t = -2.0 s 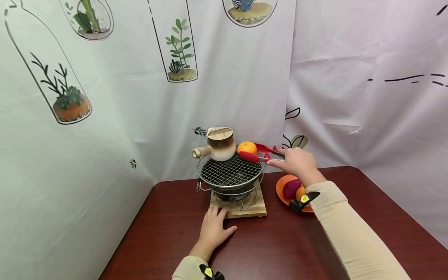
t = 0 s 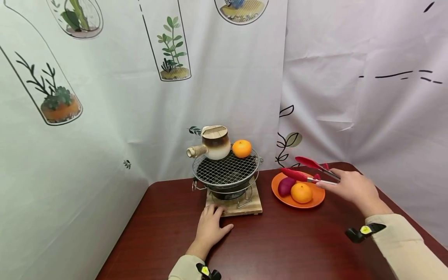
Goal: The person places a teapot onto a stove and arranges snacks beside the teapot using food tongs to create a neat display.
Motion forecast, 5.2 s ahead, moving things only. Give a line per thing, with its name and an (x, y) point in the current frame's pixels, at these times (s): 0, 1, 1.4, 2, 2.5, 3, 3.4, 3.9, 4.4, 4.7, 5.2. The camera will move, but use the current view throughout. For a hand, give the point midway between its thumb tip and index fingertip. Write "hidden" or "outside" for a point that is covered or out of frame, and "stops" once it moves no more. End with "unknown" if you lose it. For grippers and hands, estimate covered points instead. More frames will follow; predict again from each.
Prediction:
red-tipped food tongs: (316, 173) (321, 190) (322, 196) (323, 199) (323, 198) (322, 193) (319, 188) (312, 176) (301, 167) (296, 163) (286, 157)
orange mandarin: (302, 193) (302, 193) (302, 193) (303, 193) (304, 192) (303, 187) (301, 181) (293, 170) (283, 160) (278, 156) (270, 150)
right hand: (325, 178) (331, 196) (331, 201) (330, 204) (332, 202) (331, 198) (327, 191) (319, 178) (309, 168) (304, 163) (295, 157)

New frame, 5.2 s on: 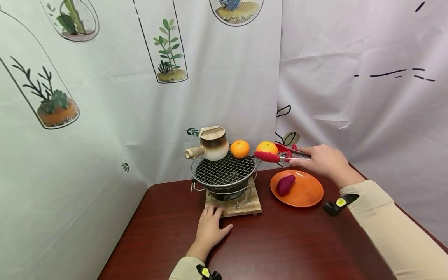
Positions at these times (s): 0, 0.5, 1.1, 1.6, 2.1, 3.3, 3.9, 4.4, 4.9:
red-tipped food tongs: (284, 156) (276, 152) (268, 156) (268, 157) (267, 159) (313, 179) (315, 191) (312, 194) (309, 195)
orange mandarin: (267, 150) (260, 147) (252, 151) (251, 153) stops
right hand: (292, 156) (285, 152) (276, 156) (276, 157) (275, 159) (322, 181) (323, 194) (320, 198) (315, 197)

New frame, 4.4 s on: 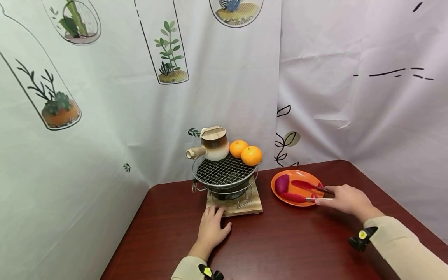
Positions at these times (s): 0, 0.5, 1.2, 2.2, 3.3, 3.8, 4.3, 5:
red-tipped food tongs: (313, 194) (310, 194) (308, 190) (299, 182) (296, 164) (293, 160) (289, 154) (286, 156)
purple sweet potato: (282, 184) (280, 179) (282, 176) (283, 177) (278, 158) (273, 152) (269, 147) (265, 148)
right hand: (321, 197) (316, 196) (314, 194) (305, 184) (304, 168) (300, 162) (297, 157) (292, 158)

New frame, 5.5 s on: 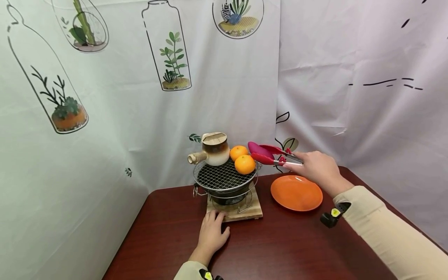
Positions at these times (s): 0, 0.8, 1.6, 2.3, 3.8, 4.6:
red-tipped food tongs: (279, 158) (265, 152) (242, 150) (236, 156) (233, 161) (262, 147)
purple sweet potato: (260, 150) (245, 144) (226, 145) (219, 152) (216, 167) (216, 167)
right hand: (286, 160) (271, 152) (249, 149) (241, 156) (238, 160) (267, 148)

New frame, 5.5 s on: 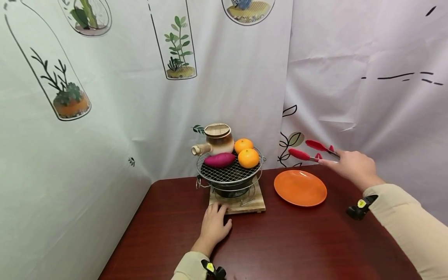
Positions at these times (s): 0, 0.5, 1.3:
red-tipped food tongs: (319, 154) (332, 168) (339, 180)
right hand: (328, 159) (343, 181) (349, 193)

